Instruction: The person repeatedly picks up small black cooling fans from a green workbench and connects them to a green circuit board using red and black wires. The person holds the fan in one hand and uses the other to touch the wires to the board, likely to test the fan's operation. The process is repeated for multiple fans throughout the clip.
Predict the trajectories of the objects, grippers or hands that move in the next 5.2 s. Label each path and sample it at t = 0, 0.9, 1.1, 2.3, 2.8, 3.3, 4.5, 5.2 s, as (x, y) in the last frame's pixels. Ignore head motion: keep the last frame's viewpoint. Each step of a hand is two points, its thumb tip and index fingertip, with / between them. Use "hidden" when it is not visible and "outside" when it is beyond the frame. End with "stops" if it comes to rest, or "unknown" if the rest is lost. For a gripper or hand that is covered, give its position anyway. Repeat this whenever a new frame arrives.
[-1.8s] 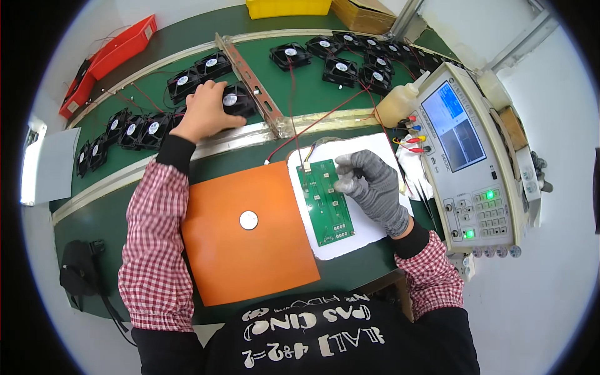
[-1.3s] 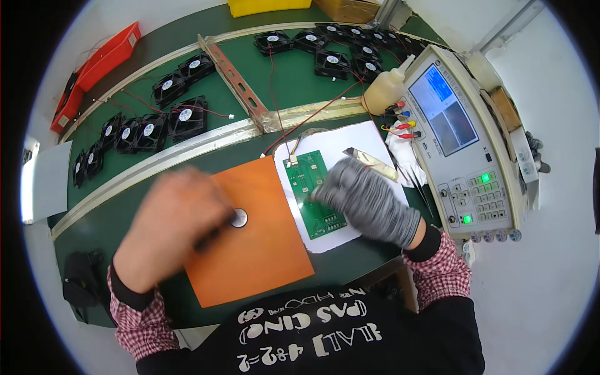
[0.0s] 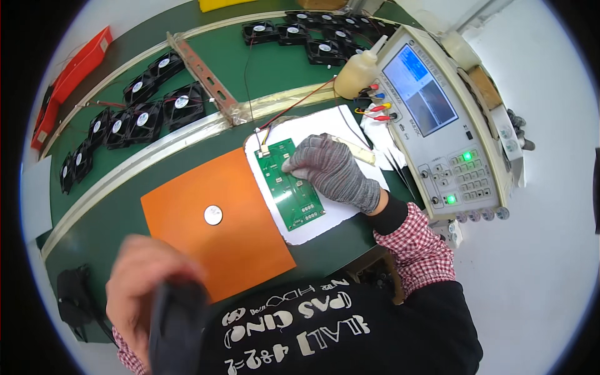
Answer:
black cooling fan: (178, 323) (329, 52) (329, 52) (329, 52) (329, 52) (329, 52) hidden hidden
black cooling fan: (184, 105) (188, 100) (190, 111) (231, 248) (144, 313) (270, 72) hidden hidden
black cooling fan: (145, 121) (145, 121) (145, 121) (145, 121) (145, 121) (145, 121) (151, 192) (220, 213)
left hand: (195, 305)/(171, 250) (192, 128)/(193, 78) (281, 232)/(307, 212) (244, 279)/(222, 210) (83, 280)/(207, 286) (237, 113)/(225, 72) (141, 203)/(134, 201) (240, 248)/(216, 180)
right hand: (296, 176)/(289, 170) (301, 161)/(304, 136) (299, 185)/(292, 148) (297, 178)/(291, 171) (290, 179)/(288, 175) (305, 167)/(301, 161) (307, 166)/(297, 157) (297, 173)/(291, 169)

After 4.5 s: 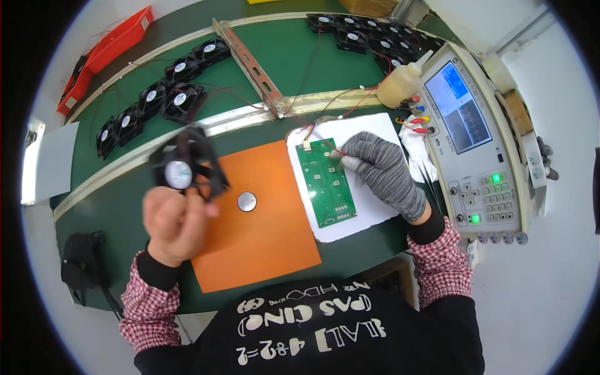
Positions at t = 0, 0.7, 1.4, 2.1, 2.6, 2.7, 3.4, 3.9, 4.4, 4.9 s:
black cooling fan: (187, 169) (256, 200) (198, 213) (370, 41) stops
black cooling fan: (183, 101) (183, 101) (183, 101) (315, 232) (222, 175) (254, 200) (256, 314) (293, 114) (339, 28) (339, 28)
black cooling fan: (212, 51) (212, 51) (212, 51) (212, 51) (212, 51) (212, 51) (212, 51) (212, 51) (234, 64) (170, 140)
left hand: (174, 178)/(168, 175) (268, 238)/(256, 167) (218, 233)/(234, 150) (287, 233)/(302, 217) (214, 199)/(208, 165) (253, 228)/(252, 177) (254, 291)/(247, 225) (295, 160)/(279, 78) (237, 88)/(234, 51) (168, 163)/(190, 141)
right hand: (346, 166)/(338, 156) (335, 172)/(330, 167) (335, 174)/(330, 168) (323, 204)/(309, 168) (339, 167)/(338, 157) (333, 170)/(334, 161) (331, 176)/(338, 169) (335, 172)/(340, 164) (340, 163)/(343, 143) (333, 165)/(328, 150)

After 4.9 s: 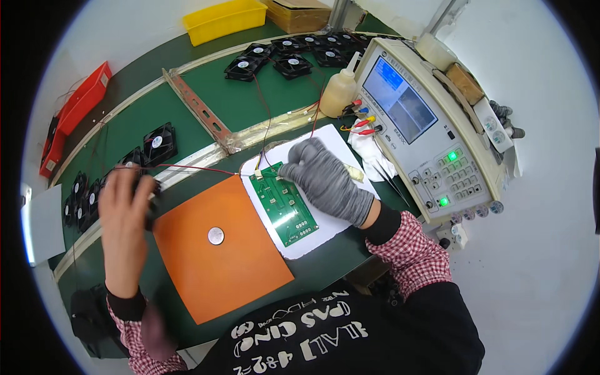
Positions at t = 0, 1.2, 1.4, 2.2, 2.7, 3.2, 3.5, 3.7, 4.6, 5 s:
black cooling fan: (139, 197) (162, 301) (137, 306) (220, 65) stops
black cooling fan: (159, 142) (159, 142) (159, 142) (226, 247) (153, 216) (226, 251) (208, 361) (163, 310) (244, 75) (244, 75)
black cooling fan: (132, 160) (132, 160) (132, 160) (132, 160) (132, 160) (132, 160) (132, 160) (132, 160) (245, 258) (155, 219)
left hand: (143, 216)/(157, 194) (196, 349)/(177, 253) (174, 309)/(177, 263) (254, 235)/(277, 200) (152, 228)/(159, 200) (244, 274)/(221, 216) (217, 341)/(202, 295) (159, 304)/(164, 260) (262, 242)/(284, 213) (162, 235)/(166, 208)
right hand: (286, 187)/(278, 174) (289, 201)/(291, 193) (287, 201)/(290, 193) (290, 209)/(282, 160) (299, 189)/(292, 182) (289, 204)/(284, 197) (288, 204)/(283, 200) (289, 205)/(286, 199) (291, 202)/(280, 167) (299, 190)/(292, 184)

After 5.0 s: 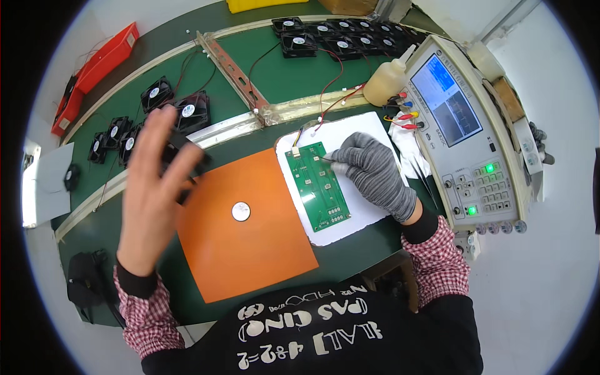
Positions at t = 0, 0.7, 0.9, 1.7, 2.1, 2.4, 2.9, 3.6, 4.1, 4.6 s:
black cooling fan: (183, 164) (256, 222) (265, 353) (274, 56) (312, 25) stops
black cooling fan: (191, 112) (191, 112) (191, 112) (209, 107) (325, 252) (171, 169) (253, 218) (264, 243) (288, 332) (183, 352)
left hand: (184, 185)/(197, 156) (261, 252)/(245, 195) (244, 350)/(229, 266) (228, 127)/(214, 76) (295, 283)/(332, 279) (174, 186)/(185, 159) (260, 244)/(243, 182) (263, 266)/(247, 203) (259, 308)/(251, 280) (154, 326)/(213, 310)
right hand: (334, 168)/(329, 162) (320, 184)/(320, 177) (319, 185)/(318, 177) (329, 167)/(331, 152) (316, 212)/(295, 191) (338, 170)/(333, 161) (321, 185)/(327, 178) (317, 189)/(323, 180) (318, 189)/(324, 182) (316, 188)/(319, 181)

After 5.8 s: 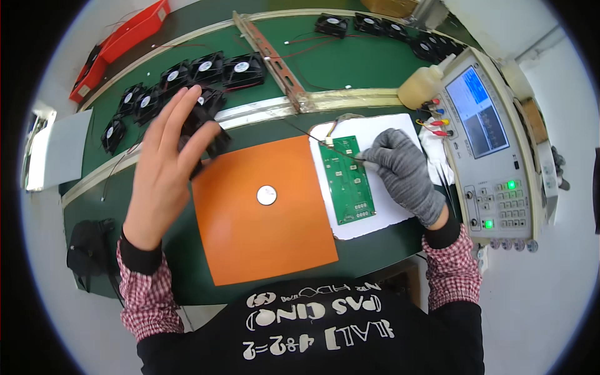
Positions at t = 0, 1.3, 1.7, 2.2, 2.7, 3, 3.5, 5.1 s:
black cooling fan: (202, 141) (238, 256) (294, 175) (371, 45) stops
black cooling fan: (244, 70) (244, 70) (244, 70) (242, 52) (226, 200) (272, 204) (285, 207) (347, 17)
black cooling fan: (204, 112) (204, 112) (204, 112) (204, 112) (204, 112) (204, 112) (204, 112) (176, 145)
left hand: (202, 164)/(221, 136) (224, 271)/(211, 210) (295, 219)/(287, 122) (238, 83)/(241, 37) (216, 195)/(241, 179) (251, 200)/(277, 183) (280, 230)/(279, 172) (201, 176)/(157, 110)
right hand: (367, 169)/(363, 159) (350, 177)/(352, 170) (349, 175)/(354, 167) (367, 153)/(373, 131) (371, 179)/(360, 169) (356, 165)/(355, 159) (355, 174)/(350, 166) (358, 206)/(345, 176)

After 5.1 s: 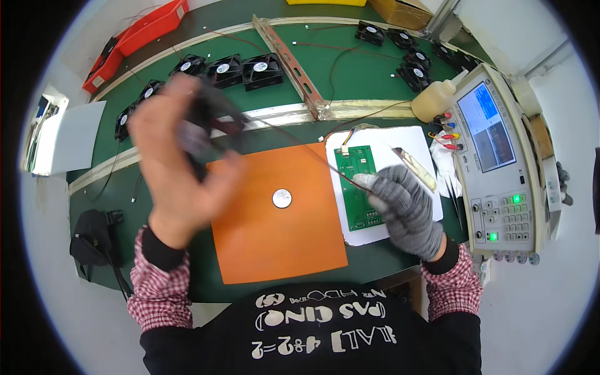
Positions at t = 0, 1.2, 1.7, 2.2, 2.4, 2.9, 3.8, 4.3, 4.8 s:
black cooling fan: (208, 127) (294, 271) (324, 176) (350, 30) stops
black cooling fan: (262, 70) (262, 70) (262, 70) (325, 145) (319, 223) (295, 204) (282, 293) (329, 191) (353, 29)
black cooling fan: (225, 70) (225, 70) (225, 70) (225, 70) (225, 70) (225, 70) (225, 70) (225, 70) (308, 101)
left hand: (224, 160)/(195, 92) (275, 334)/(263, 208) (321, 210)/(328, 121) (321, 176)/(334, 125) (292, 212)/(324, 191) (296, 235)/(299, 169) (275, 348)/(290, 228) (331, 219)/(336, 131) (316, 143)/(307, 146)
right hand: (366, 207)/(357, 177) (363, 182)/(360, 176) (367, 178)/(365, 172) (372, 180)/(376, 148) (374, 194)/(363, 174) (366, 181)/(368, 171) (364, 184)/(367, 175) (366, 182)/(370, 174) (362, 199)/(357, 169)

